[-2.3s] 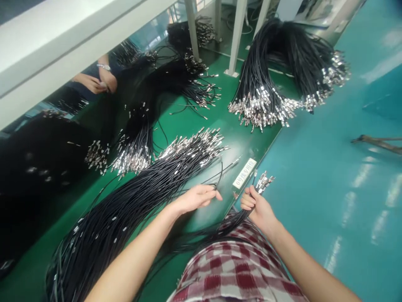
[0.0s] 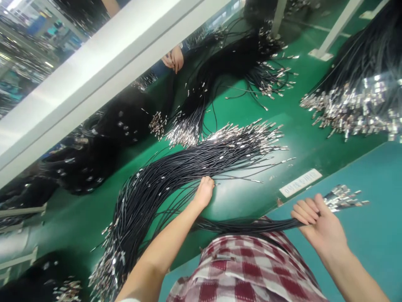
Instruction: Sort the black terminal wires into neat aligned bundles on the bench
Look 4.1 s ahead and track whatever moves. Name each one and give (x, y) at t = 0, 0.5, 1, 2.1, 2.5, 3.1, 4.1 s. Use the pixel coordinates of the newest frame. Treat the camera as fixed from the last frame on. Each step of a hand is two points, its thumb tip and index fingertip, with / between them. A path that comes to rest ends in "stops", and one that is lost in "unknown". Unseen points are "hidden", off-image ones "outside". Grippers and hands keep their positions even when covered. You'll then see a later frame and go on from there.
bundle of black terminal wires: (258, 226) (258, 227) (266, 228) (294, 215) (294, 217) (295, 219) (293, 212)
few black terminal wires: (210, 178) (194, 188) (235, 172) (272, 210) (268, 221) (289, 201) (297, 194)
left hand: (211, 184)/(213, 187) (195, 191)/(196, 191) (239, 167)/(234, 168) (270, 216)/(268, 222) (267, 230)/(258, 237) (301, 206)/(285, 208) (295, 198)/(296, 207)
right hand: (313, 193)/(319, 213) (314, 192)/(320, 213) (320, 195)/(322, 215) (334, 188)/(309, 182) (320, 190)/(306, 186) (305, 188)/(296, 186) (317, 185)/(299, 187)

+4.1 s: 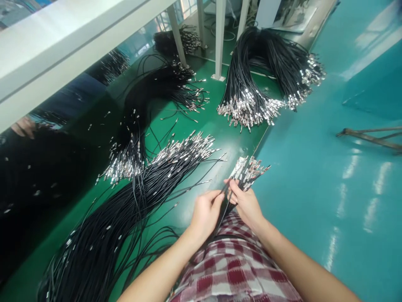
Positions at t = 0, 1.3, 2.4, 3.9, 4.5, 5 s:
bundle of black terminal wires: (225, 208) (206, 235) (209, 222) (198, 227) (222, 225) (226, 221)
black terminal wire: hidden hidden hidden (127, 180) (206, 197) (223, 197)
left hand: (223, 196)/(228, 202) (175, 241)/(171, 232) (202, 249)/(205, 252) (137, 179)/(140, 181) (202, 201)/(204, 201) (220, 198)/(223, 196)
right hand: (229, 180)/(225, 184) (226, 183)/(232, 201) (216, 178)/(208, 179) (219, 179)/(228, 193) (241, 188)/(244, 204) (230, 193)/(225, 191)

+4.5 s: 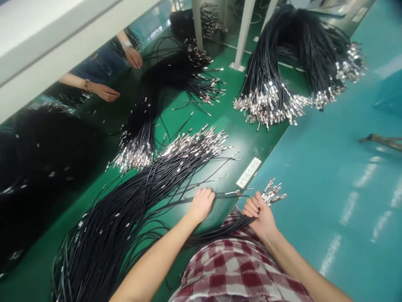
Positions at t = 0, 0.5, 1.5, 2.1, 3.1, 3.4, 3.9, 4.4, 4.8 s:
bundle of black terminal wires: (232, 226) (239, 225) (252, 233) (246, 229) (225, 223) (238, 217) (232, 221) (232, 228) (216, 240)
black terminal wire: (215, 195) (237, 199) (245, 218) (238, 218) hidden hidden hidden hidden hidden
black terminal wire: hidden hidden hidden hidden (223, 203) (235, 215) (229, 206) hidden hidden
left hand: (211, 198)/(212, 198) (234, 200)/(237, 197) (243, 219)/(241, 224) (241, 225)/(241, 227) (222, 208)/(225, 211) (233, 228)/(241, 230) (221, 211)/(228, 210) (220, 231)/(220, 238) (185, 235)/(181, 253)
right hand: (256, 191)/(258, 207) (247, 197)/(239, 193) (265, 211)/(256, 215) (259, 208)/(257, 213) (243, 186)/(239, 190) (242, 185)/(236, 188) (240, 188)/(235, 191) (250, 194)/(249, 202) (257, 198)/(258, 218)

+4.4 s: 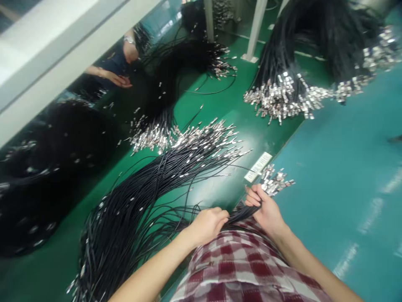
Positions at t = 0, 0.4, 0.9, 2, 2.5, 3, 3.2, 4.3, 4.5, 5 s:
bundle of black terminal wires: (237, 216) (222, 224) (227, 219) (236, 212) (244, 211) (230, 220) (205, 241) (212, 224) (217, 218) (227, 208)
black terminal wire: hidden hidden (192, 181) (234, 188) (241, 200) hidden hidden hidden hidden hidden
few black terminal wires: hidden hidden hidden hidden hidden hidden hidden (184, 186) (210, 165) (208, 224)
left hand: (226, 217)/(225, 224) (193, 219)/(188, 235) (194, 185)/(192, 185) (234, 189)/(236, 195) (239, 204)/(238, 214) (227, 237)/(224, 218) (178, 266)/(173, 263) (188, 189)/(186, 190) (212, 164)/(212, 171) (203, 234)/(199, 244)
right hand: (257, 183)/(256, 192) (264, 187)/(264, 206) (259, 184)/(259, 198) (257, 179)/(250, 183) (261, 181)/(249, 181) (258, 182)/(255, 197) (250, 179)/(247, 199) (243, 182)/(245, 194) (243, 178)/(239, 182) (247, 176)/(241, 176)

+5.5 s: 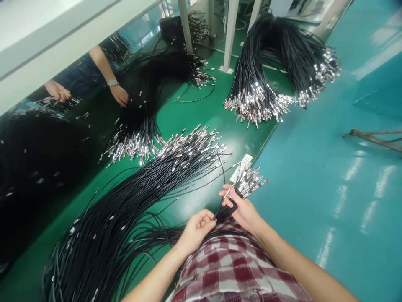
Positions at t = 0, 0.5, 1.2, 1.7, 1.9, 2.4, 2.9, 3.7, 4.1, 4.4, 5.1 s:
bundle of black terminal wires: (223, 214) (221, 215) (220, 217) (219, 220) (208, 233) (203, 230) (216, 221) (217, 221) (220, 219) stops
few black terminal wires: (215, 216) (204, 202) hidden hidden hidden hidden hidden hidden hidden hidden hidden
few black terminal wires: hidden hidden hidden hidden (149, 185) (130, 205) (209, 185) (188, 218) (207, 219) (214, 183) hidden
left hand: (220, 221)/(214, 223) (209, 206)/(212, 206) (212, 229)/(204, 227) (215, 235)/(210, 237) (156, 187)/(157, 189) (134, 206)/(131, 210) (216, 190)/(214, 192) (194, 224)/(196, 225) (211, 225)/(208, 225) (214, 185)/(217, 190) (229, 234)/(220, 212)
right hand: (230, 189)/(224, 188) (231, 187)/(226, 190) (230, 188)/(227, 188) (232, 190)/(231, 191) (231, 191)/(231, 196) (227, 188)/(227, 191) (233, 188)/(230, 190) (235, 185)/(231, 186) (232, 186)/(228, 191) stops

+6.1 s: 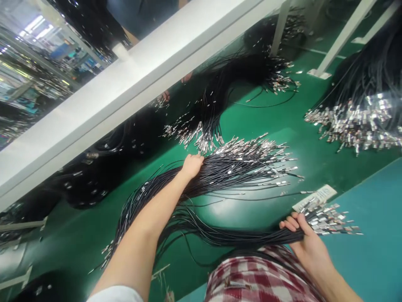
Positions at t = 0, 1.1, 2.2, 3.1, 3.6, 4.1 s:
bundle of black terminal wires: (254, 239) (257, 238) (263, 243) (261, 241) (257, 241) (266, 236)
few black terminal wires: hidden hidden hidden hidden (207, 170) (244, 216)
left hand: (201, 162)/(202, 162) (215, 209)/(215, 217) (237, 202)/(236, 212) (218, 173)/(219, 167) (210, 172)/(210, 171) (244, 220)/(247, 226)
right hand: (297, 211)/(294, 216) (293, 205)/(290, 209) (301, 211)/(295, 217) (298, 213)/(293, 214) (295, 212)/(293, 214) (292, 205)/(286, 201)

